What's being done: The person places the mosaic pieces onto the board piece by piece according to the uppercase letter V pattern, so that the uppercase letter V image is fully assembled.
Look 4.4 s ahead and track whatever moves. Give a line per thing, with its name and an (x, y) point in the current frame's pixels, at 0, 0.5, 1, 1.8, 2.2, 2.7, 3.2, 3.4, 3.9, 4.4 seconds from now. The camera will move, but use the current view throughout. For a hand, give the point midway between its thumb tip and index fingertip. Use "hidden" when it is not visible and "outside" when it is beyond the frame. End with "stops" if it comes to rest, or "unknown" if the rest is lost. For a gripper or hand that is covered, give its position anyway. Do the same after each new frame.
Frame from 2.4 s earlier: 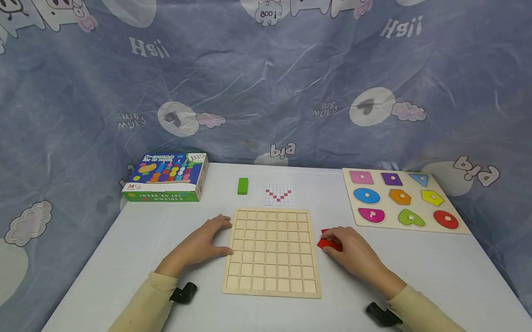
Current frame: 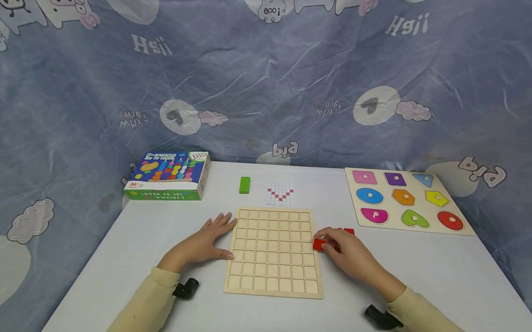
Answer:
red square mosaic tile: (318, 244) (308, 249) (296, 256) (278, 266) (273, 270) stops
right hand: (325, 244) (313, 249) (302, 256) (285, 266) (280, 271) (280, 272) (278, 272) (278, 272) (279, 271) (286, 268)

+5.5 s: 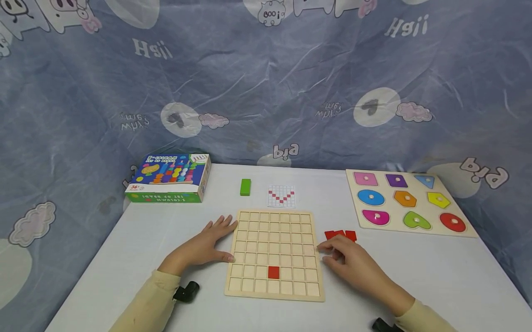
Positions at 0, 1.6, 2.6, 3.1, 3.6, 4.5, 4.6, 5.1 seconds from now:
red square mosaic tile: hidden (332, 253) (331, 255) (330, 251) (324, 251) (304, 252) (300, 253) (285, 257)
right hand: (327, 256) (336, 254) (335, 257) (335, 252) (331, 253) (310, 253) (308, 253) (292, 256)

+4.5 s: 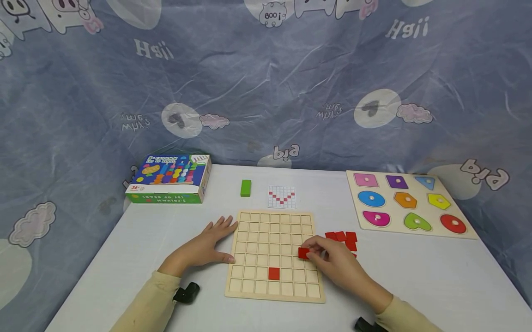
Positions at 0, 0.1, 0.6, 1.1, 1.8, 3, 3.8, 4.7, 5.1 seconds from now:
red square mosaic tile: (304, 253) (301, 254) (285, 258) (271, 259) (262, 260) stops
right hand: (311, 254) (308, 254) (293, 257) (278, 259) (269, 260) (267, 260) (268, 259) (284, 256) (299, 255)

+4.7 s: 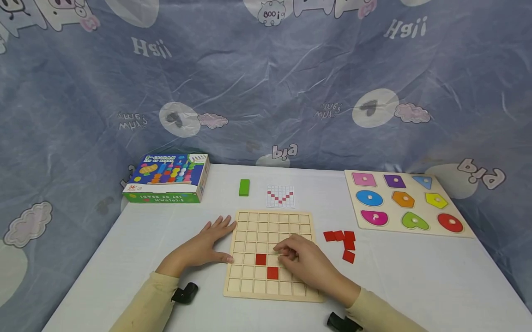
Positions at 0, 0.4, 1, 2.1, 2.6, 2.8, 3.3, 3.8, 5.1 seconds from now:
red square mosaic tile: (348, 256) (348, 256) hidden (346, 256) (332, 257) (331, 257) (332, 258) (332, 259) (313, 248)
right hand: (283, 256) (298, 255) (329, 252) (349, 257) (337, 258) (335, 258) (335, 260) (337, 259) (320, 249)

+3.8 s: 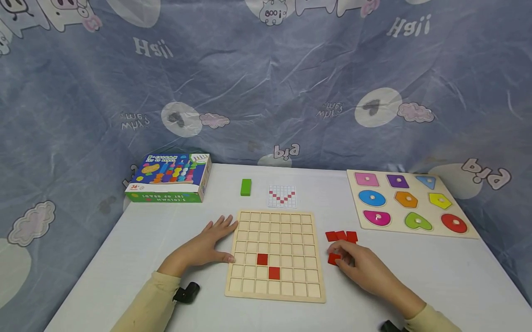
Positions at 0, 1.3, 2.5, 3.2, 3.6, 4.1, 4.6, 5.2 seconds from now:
red square mosaic tile: (334, 259) (315, 249) (279, 247) (261, 246) (255, 246) stops
right hand: (339, 259) (321, 250) (284, 247) (266, 245) (260, 245) stops

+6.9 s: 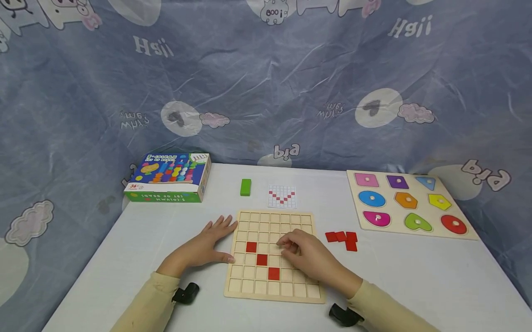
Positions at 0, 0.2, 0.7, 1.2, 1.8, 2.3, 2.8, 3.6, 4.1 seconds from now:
right hand: (286, 250) (293, 251) (313, 248) (332, 240) (336, 237) (337, 239) (336, 240) (336, 237) (332, 234)

